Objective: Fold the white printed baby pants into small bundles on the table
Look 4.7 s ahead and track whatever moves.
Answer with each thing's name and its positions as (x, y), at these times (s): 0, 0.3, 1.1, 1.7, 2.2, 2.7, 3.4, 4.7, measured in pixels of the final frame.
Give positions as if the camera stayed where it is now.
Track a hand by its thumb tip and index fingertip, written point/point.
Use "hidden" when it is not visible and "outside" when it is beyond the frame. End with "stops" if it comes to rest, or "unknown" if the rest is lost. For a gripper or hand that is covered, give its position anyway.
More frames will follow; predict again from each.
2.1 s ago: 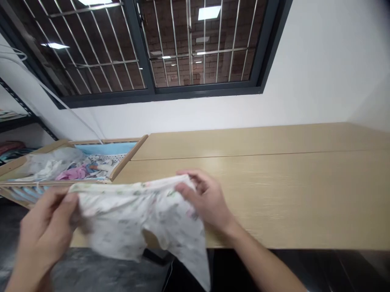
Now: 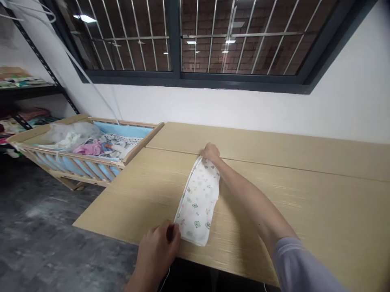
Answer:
white printed baby pants: (199, 199) (197, 201) (197, 198) (204, 197) (208, 212) (210, 186) (208, 175) (208, 179)
left hand: (175, 226)/(175, 238) (171, 230)/(170, 234) (198, 258)/(199, 232) (202, 245)/(206, 228) (190, 267)/(206, 267) (202, 168)/(202, 166) (218, 213)/(208, 196) (205, 207)/(206, 198)
right hand: (204, 156)/(203, 154) (197, 154)/(199, 152) (195, 170)/(194, 160) (201, 174)/(197, 163) (221, 272)/(210, 264) (218, 168)/(215, 166) (202, 186)/(193, 175) (218, 201)/(214, 194)

